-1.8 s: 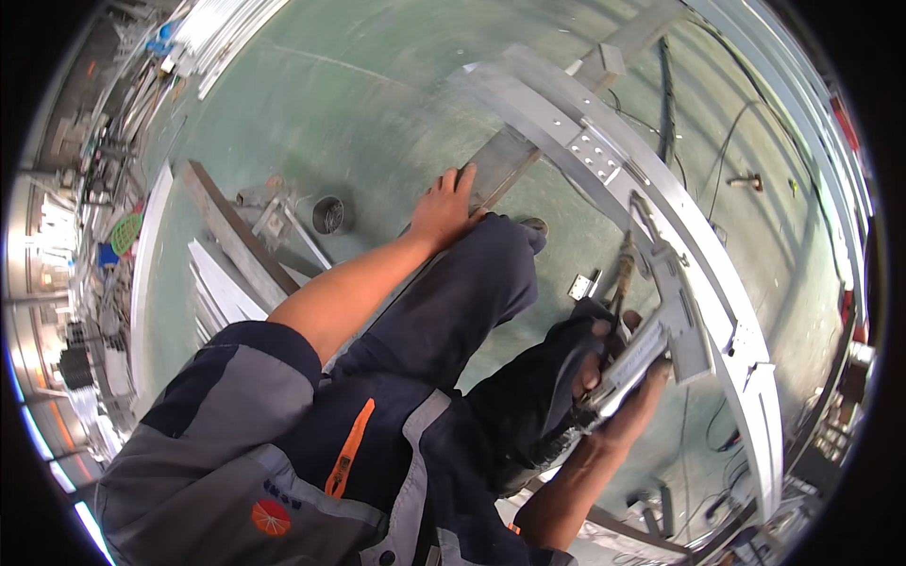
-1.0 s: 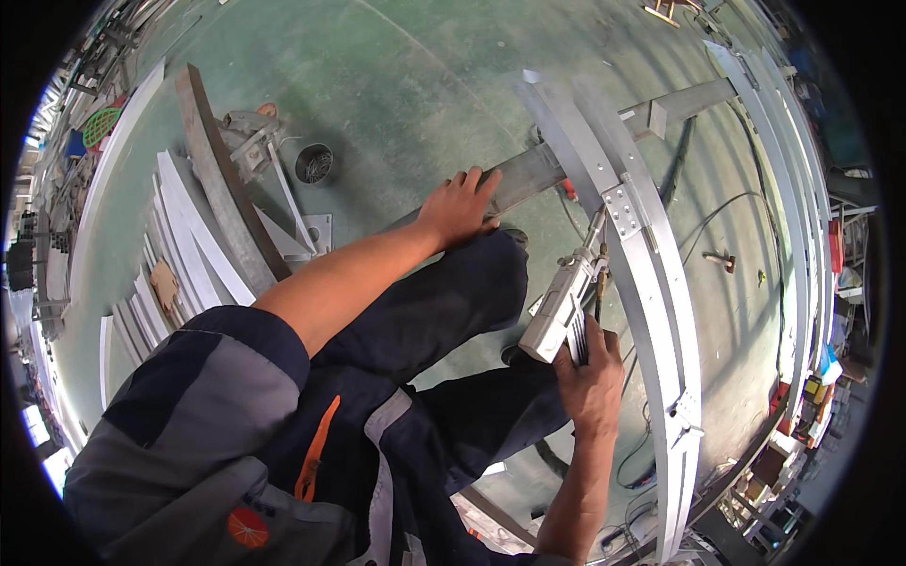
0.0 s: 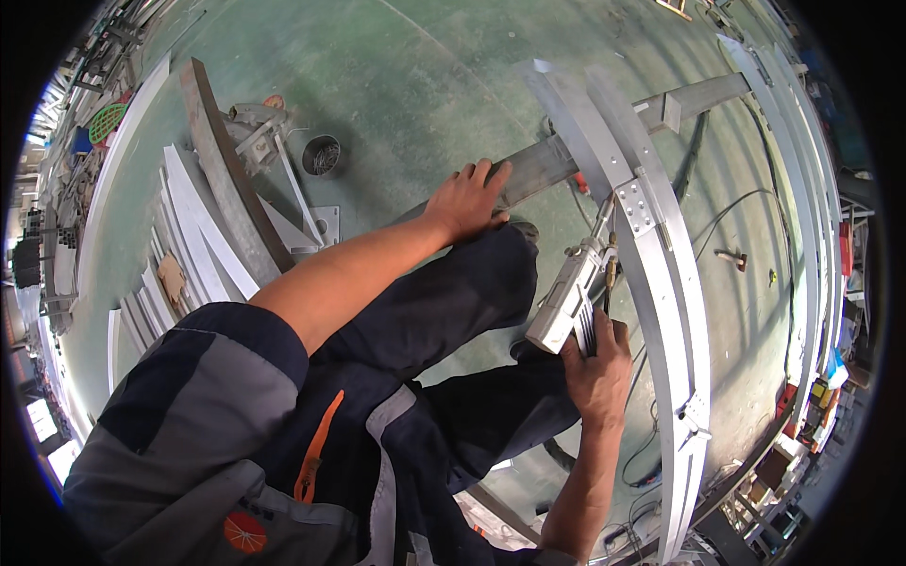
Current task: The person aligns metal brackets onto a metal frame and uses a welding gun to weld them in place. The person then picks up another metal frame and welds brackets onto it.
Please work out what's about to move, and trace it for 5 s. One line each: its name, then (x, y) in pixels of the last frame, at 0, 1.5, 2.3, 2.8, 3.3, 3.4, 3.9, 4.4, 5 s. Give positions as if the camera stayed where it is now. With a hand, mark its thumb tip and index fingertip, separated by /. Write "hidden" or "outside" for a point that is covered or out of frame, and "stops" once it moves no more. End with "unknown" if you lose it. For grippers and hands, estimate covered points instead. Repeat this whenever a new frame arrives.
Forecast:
silver welding gun: (569, 293) (575, 315) (578, 328) (577, 336) (557, 361) (555, 369) (570, 482) (549, 443) (538, 469)
perforated metal hinge bracket with pin: (551, 302) (551, 302) (551, 302) (551, 302) (551, 302) (551, 302) (551, 302) (551, 302) (526, 312)
left hand: (502, 216)/(505, 163) (501, 215)/(504, 160) (500, 212)/(501, 159) (500, 211)/(503, 158) (501, 215)/(503, 161) (501, 214)/(503, 160) (495, 204)/(498, 152) (569, 292)/(585, 252) (527, 325)/(522, 304)
right hand: (561, 336)/(597, 308) (564, 354)/(600, 328) (563, 366)/(601, 340) (568, 372)/(602, 350) (532, 396)/(568, 370) (525, 407)/(560, 379) (535, 503)/(547, 477) (528, 468)/(542, 448) (542, 505)/(536, 477)

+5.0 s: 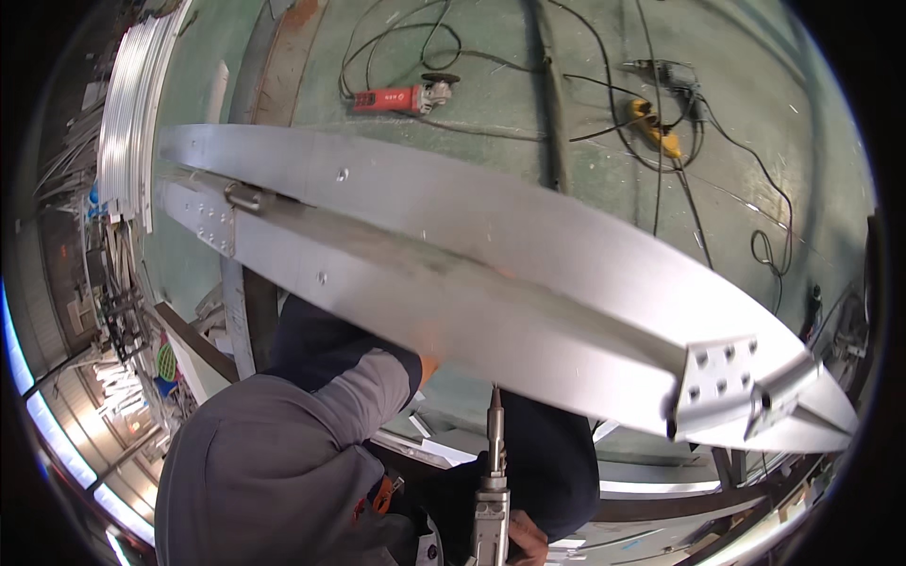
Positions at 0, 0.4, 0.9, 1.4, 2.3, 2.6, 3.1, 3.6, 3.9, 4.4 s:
silver welding gun: (491, 509) (501, 508) (451, 500) (432, 477) (469, 497) (481, 511) (395, 564) hidden hidden hidden
perforated metal hinge bracket with pin: (478, 279) (447, 313) (406, 359) (358, 350) hidden hidden (392, 386) (497, 504) (690, 535) (801, 493)
left hand: (515, 276)/(500, 256) (500, 294)/(483, 279) (419, 359)/(416, 346) (369, 350)/(361, 347) (441, 252)/(433, 244) (438, 257)/(432, 248) (396, 403)/(392, 393) (536, 503)/(520, 492) (711, 536)/(702, 530) (810, 490)/(804, 486)
right hand: (487, 560)/(497, 517) (500, 552)/(507, 525) (446, 546)/(458, 514) (419, 524)/(454, 487) (483, 508)/(501, 469) (493, 513)/(508, 478) outside/(439, 550) unknown

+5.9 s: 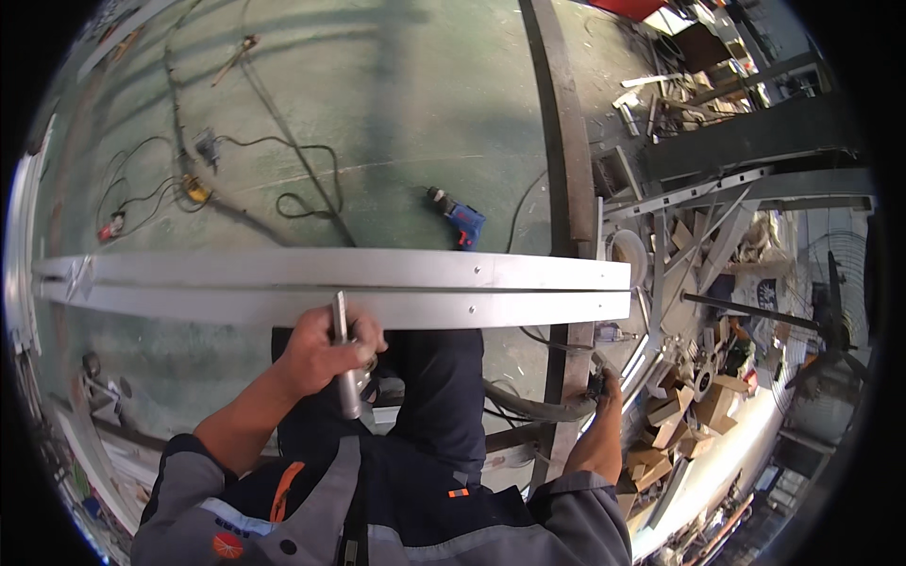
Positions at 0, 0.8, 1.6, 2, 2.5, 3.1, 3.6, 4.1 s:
silver welding gun: (597, 382) (592, 361) hidden hidden hidden hidden hidden hidden
perforated metal hinge bracket with pin: (347, 362) (430, 453) (440, 455) (436, 475) (441, 481) (437, 468) (461, 421) (495, 366)
left hand: (370, 351)/(364, 345) (430, 407)/(448, 409) (473, 440)/(467, 426) (447, 474)/(469, 460) (457, 430)/(466, 423) (451, 404)/(452, 391) (465, 380)/(471, 365) (485, 358)/(490, 350)
right hand: (618, 368)/(607, 373) (596, 348)/(592, 352) (478, 442)/(477, 429) (496, 429)/(494, 414) (490, 448)/(488, 450) (469, 460)/(469, 441) (530, 406)/(516, 391) (546, 348)/(539, 332)

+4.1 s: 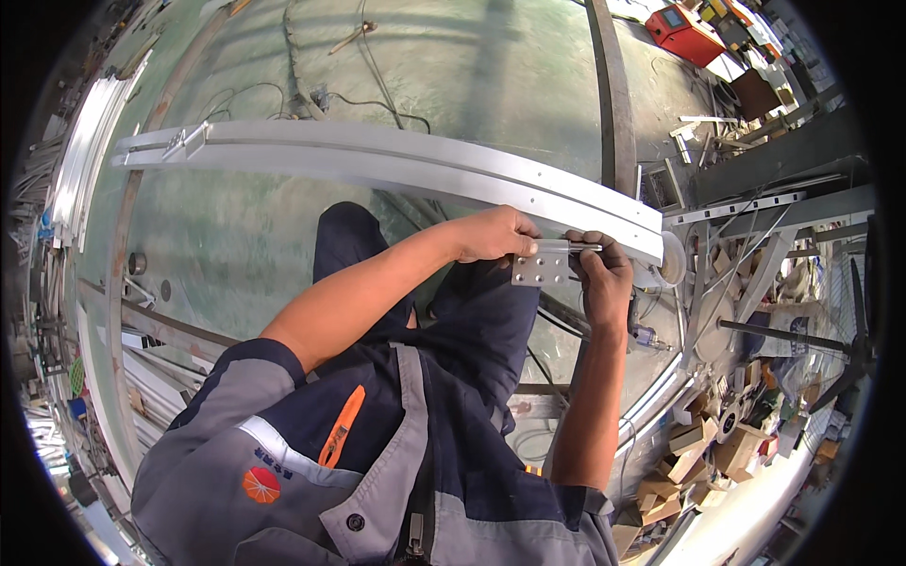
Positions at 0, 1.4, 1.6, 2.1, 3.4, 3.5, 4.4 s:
perforated metal hinge bracket with pin: (544, 262) (555, 208) (555, 208) (556, 210) (559, 220) stops
long curved metal frame bar: (347, 164) (390, 181) (389, 179) (394, 179) (392, 185) (397, 188) (406, 190)
long curved metal frame bar: (353, 137) (353, 137) (353, 137) (353, 137) (353, 137) (353, 137) (413, 160)
left hand: (537, 248)/(540, 252) (541, 228)/(556, 184) (541, 226)/(556, 183) (541, 228)/(557, 187) (544, 241)/(558, 199) (543, 244)/(557, 201) (543, 249)/(558, 206)
right hand: (587, 248)/(582, 237) (598, 235)/(582, 234) (596, 234)/(582, 235) (649, 244)/(657, 248) (653, 233)/(647, 241) (654, 234)/(647, 242) (643, 226)/(641, 231)

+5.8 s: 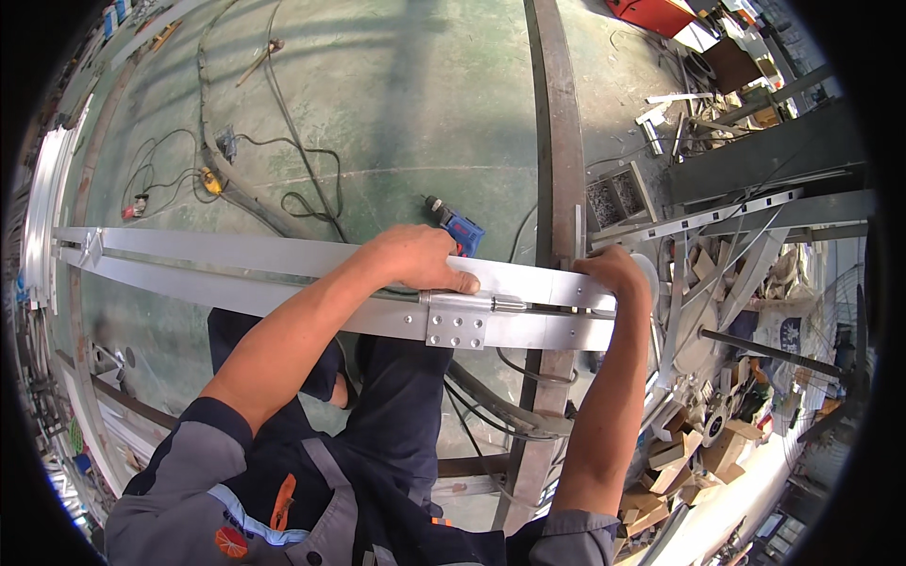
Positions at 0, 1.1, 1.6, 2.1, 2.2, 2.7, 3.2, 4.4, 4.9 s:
silver welding gun: hidden hidden hidden hidden hidden hidden hidden (574, 394) (681, 548)
long curved metal frame bar: (276, 256) (275, 255) (269, 237) stops
left hand: (477, 296)/(439, 265) (471, 292)/(439, 263) (455, 292)/(459, 239) (445, 338)/(449, 280) (445, 339)/(451, 280) (436, 326)/(443, 269) (429, 331)/(441, 275) (423, 330)/(450, 313) (433, 324)/(453, 309)
right hand: (577, 268)/(587, 271) (577, 251)/(581, 251) (585, 323)/(604, 305) (488, 340)/(512, 288) (489, 345)/(516, 290) (511, 333)/(530, 280) (510, 338)/(533, 288) (586, 383)/(570, 383) (676, 561)/(709, 508)

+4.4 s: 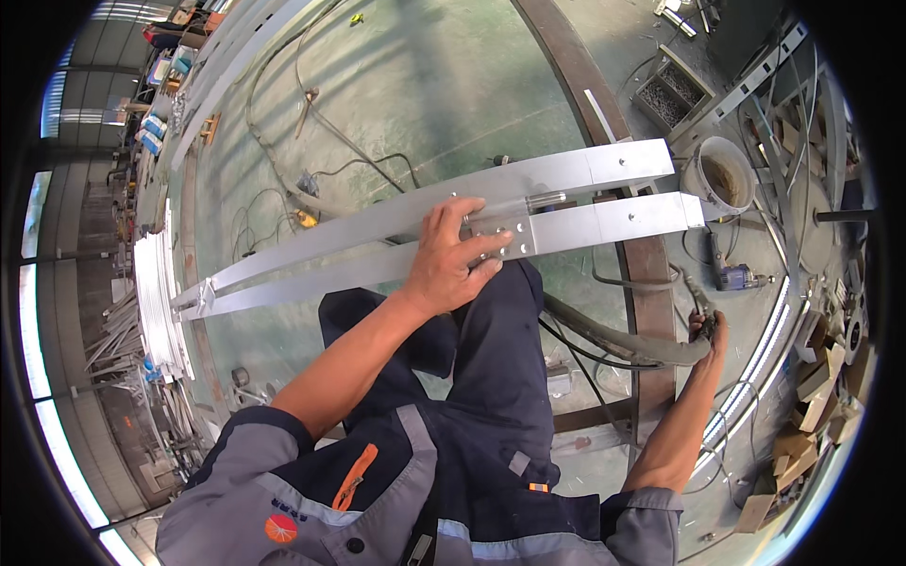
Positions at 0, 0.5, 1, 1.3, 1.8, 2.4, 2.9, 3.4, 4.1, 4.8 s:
silver welding gun: (704, 320) hidden hidden (715, 334) (661, 309) (654, 305) (649, 314) (652, 324) (655, 346) (692, 339)
left hand: (491, 264)/(506, 237) (500, 256)/(510, 233) (502, 252)/(508, 229) (503, 255)/(511, 232) (502, 262)/(509, 238) (499, 262)/(509, 238) (495, 262)/(509, 237) (499, 257)/(487, 195) (505, 258)/(491, 192) (462, 244)/(444, 200)

